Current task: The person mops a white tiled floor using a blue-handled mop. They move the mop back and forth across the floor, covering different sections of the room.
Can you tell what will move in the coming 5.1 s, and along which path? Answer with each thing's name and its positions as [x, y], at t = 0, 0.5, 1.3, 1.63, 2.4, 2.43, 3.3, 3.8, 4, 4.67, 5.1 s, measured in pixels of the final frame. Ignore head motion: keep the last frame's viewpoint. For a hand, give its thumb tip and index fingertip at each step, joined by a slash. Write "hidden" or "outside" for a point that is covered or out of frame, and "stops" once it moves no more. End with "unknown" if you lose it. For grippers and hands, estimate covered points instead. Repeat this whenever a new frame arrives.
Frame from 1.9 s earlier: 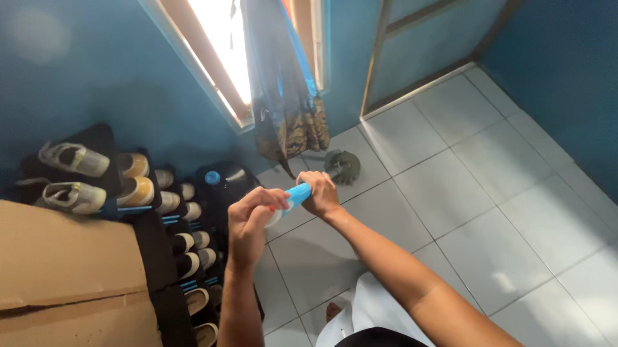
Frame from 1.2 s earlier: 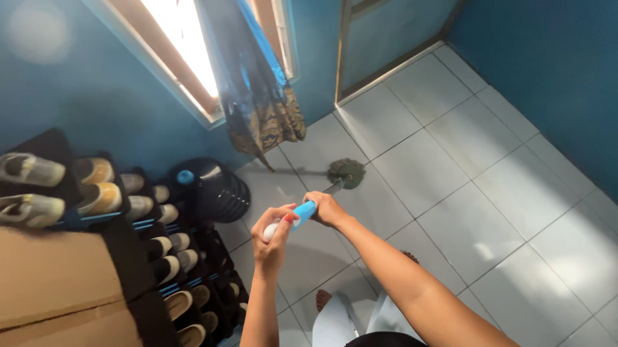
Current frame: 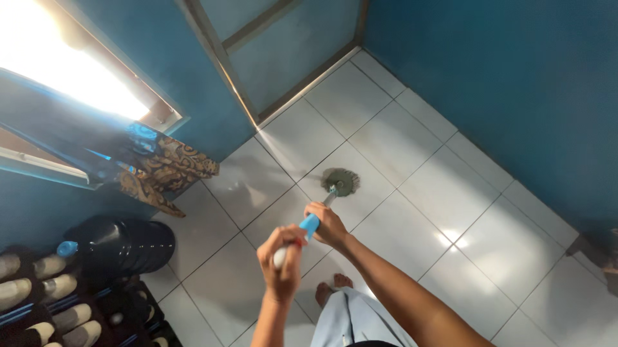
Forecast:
blue-handled mop: [312, 222] [315, 203] [323, 180] [349, 187] [384, 179] [383, 182] [347, 213] [317, 224] [346, 191] [350, 186] [354, 183]
left hand: [294, 242]/[297, 241] [294, 223]/[299, 223] [300, 168]/[308, 168] [337, 193]/[343, 192] [394, 180]/[396, 179] [391, 183]/[394, 182] [337, 234]/[345, 231] [294, 252]/[298, 245] [332, 206]/[335, 202] [344, 193]/[353, 189] [342, 189]/[348, 186]
right hand: [305, 223]/[309, 218] [316, 204]/[316, 200] [323, 184]/[316, 176] [346, 192]/[347, 186] [366, 189]/[368, 183] [366, 191]/[367, 186] [336, 207]/[339, 217] [310, 229]/[309, 227] [340, 196]/[338, 194] stops

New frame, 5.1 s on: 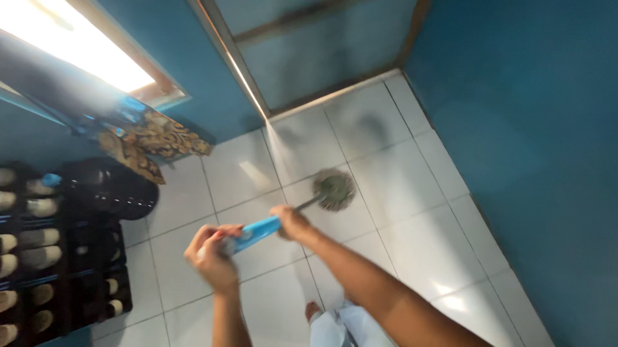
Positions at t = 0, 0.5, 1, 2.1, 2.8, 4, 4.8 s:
blue-handled mop: [272, 225] [353, 206] [264, 254] [381, 250] [381, 246] [295, 305] [414, 244]
left hand: [217, 237]/[228, 235] [326, 223]/[335, 222] [213, 269]/[227, 266] [358, 267]/[371, 266] [354, 256]/[367, 256] outside [408, 262]/[419, 263]
right hand: [278, 223]/[275, 221] [354, 203]/[352, 201] [273, 251]/[267, 248] [374, 243]/[371, 240] [371, 241]/[366, 238] [295, 293]/[290, 290] [390, 240]/[399, 238]

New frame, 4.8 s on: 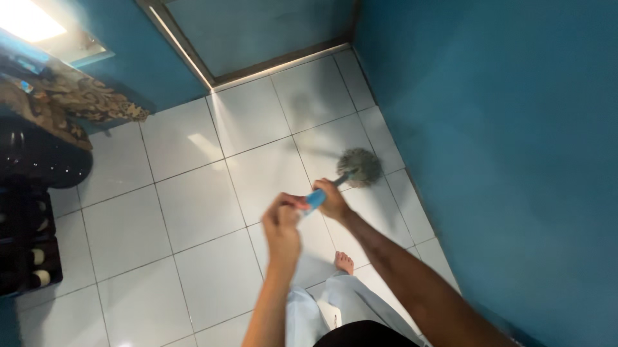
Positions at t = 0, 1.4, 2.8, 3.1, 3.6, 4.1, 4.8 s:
blue-handled mop: [318, 197] [314, 190] [315, 196] [240, 211] [200, 246] [323, 200] [244, 230]
left hand: [288, 205]/[301, 207] [280, 212]/[293, 206] [279, 211]/[289, 211] [182, 228]/[201, 227] [115, 270]/[138, 267] [294, 211]/[307, 210] [183, 257]/[204, 254]
right hand: [309, 198]/[316, 195] [314, 186]/[314, 186] [321, 197]/[318, 193] [249, 210]/[245, 204] [219, 241]/[210, 235] [322, 198]/[325, 196] [252, 223]/[250, 221]

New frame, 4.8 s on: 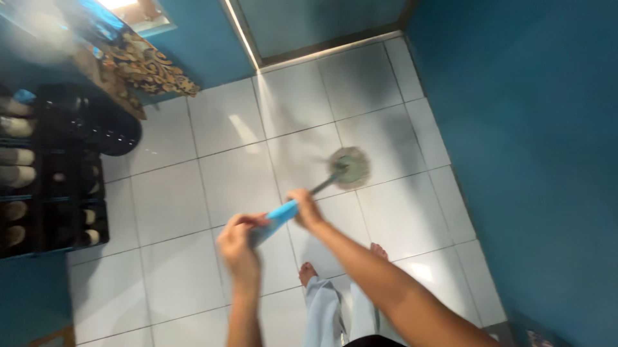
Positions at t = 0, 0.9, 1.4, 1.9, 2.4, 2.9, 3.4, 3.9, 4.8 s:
blue-handled mop: [290, 209] [325, 182] [336, 155] [273, 155] [374, 135] [293, 150] [239, 162] [332, 143] [331, 146]
left hand: [242, 225]/[260, 225] [292, 190]/[303, 190] [316, 152]/[316, 154] [234, 154]/[239, 152] [354, 136]/[361, 131] [246, 145]/[260, 145] [184, 157]/[201, 161] [292, 133]/[307, 135] [285, 136]/[291, 142]
right hand: [291, 206]/[290, 203] [329, 187]/[328, 182] [338, 155]/[336, 150] [276, 164]/[274, 162] [372, 143]/[372, 139] [294, 156]/[292, 154] [245, 175]/[238, 169] [333, 153]/[331, 149] [332, 152]/[332, 148]

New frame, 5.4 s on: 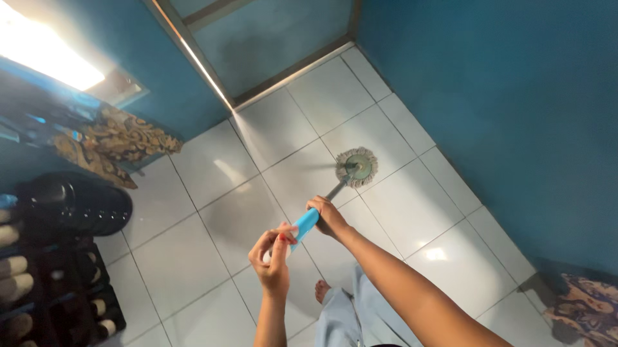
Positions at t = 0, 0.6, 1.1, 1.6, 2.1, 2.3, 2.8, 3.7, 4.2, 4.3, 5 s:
blue-handled mop: [312, 216] [358, 188] [302, 228] [372, 197] [234, 300] [224, 305] [263, 249] [225, 281] [233, 258] [200, 272] [114, 279]
left hand: [282, 234]/[292, 236] [338, 201]/[345, 206] [242, 264]/[257, 262] [351, 225]/[358, 225] outside outside [205, 285]/[226, 282] [152, 342]/[170, 330] [172, 308]/[188, 301] [126, 330]/[142, 321] outside/[13, 331]
right hand: [312, 214]/[311, 212] [360, 190]/[357, 186] [293, 231]/[295, 229] [368, 197]/[368, 195] [234, 295]/[234, 292] [231, 302]/[231, 297] [272, 240]/[272, 237] [239, 273]/[236, 267] [247, 247]/[243, 246] [217, 260]/[213, 257] [149, 265]/[147, 263]

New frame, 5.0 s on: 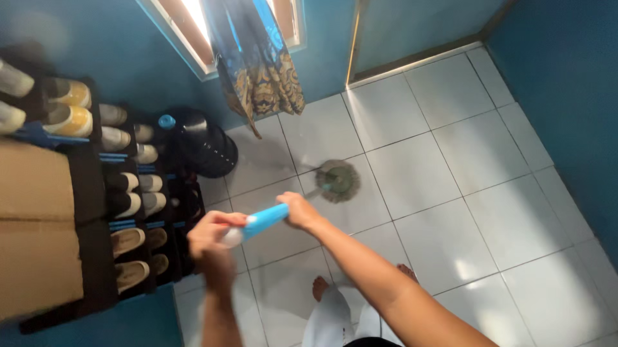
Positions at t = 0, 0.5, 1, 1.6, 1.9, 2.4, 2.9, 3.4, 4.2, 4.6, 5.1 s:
blue-handled mop: [280, 210] [314, 206] [253, 232] [318, 234] [261, 271] [338, 254] [191, 312] [177, 305] [169, 289] [157, 294] [283, 219]
left hand: [218, 228]/[240, 225] [275, 231]/[288, 228] [173, 250]/[196, 253] [281, 249]/[285, 256] [182, 310]/[206, 305] [295, 286]/[310, 285] outside outside outside outside [227, 245]/[242, 243]
right hand: [282, 212]/[282, 209] [318, 203]/[314, 198] [260, 232]/[256, 227] [315, 233]/[315, 228] [259, 269]/[257, 263] [340, 249]/[339, 242] [198, 299]/[199, 293] [194, 293]/[195, 287] [184, 277]/[182, 271] [175, 294]/[169, 284] [292, 218]/[292, 213]

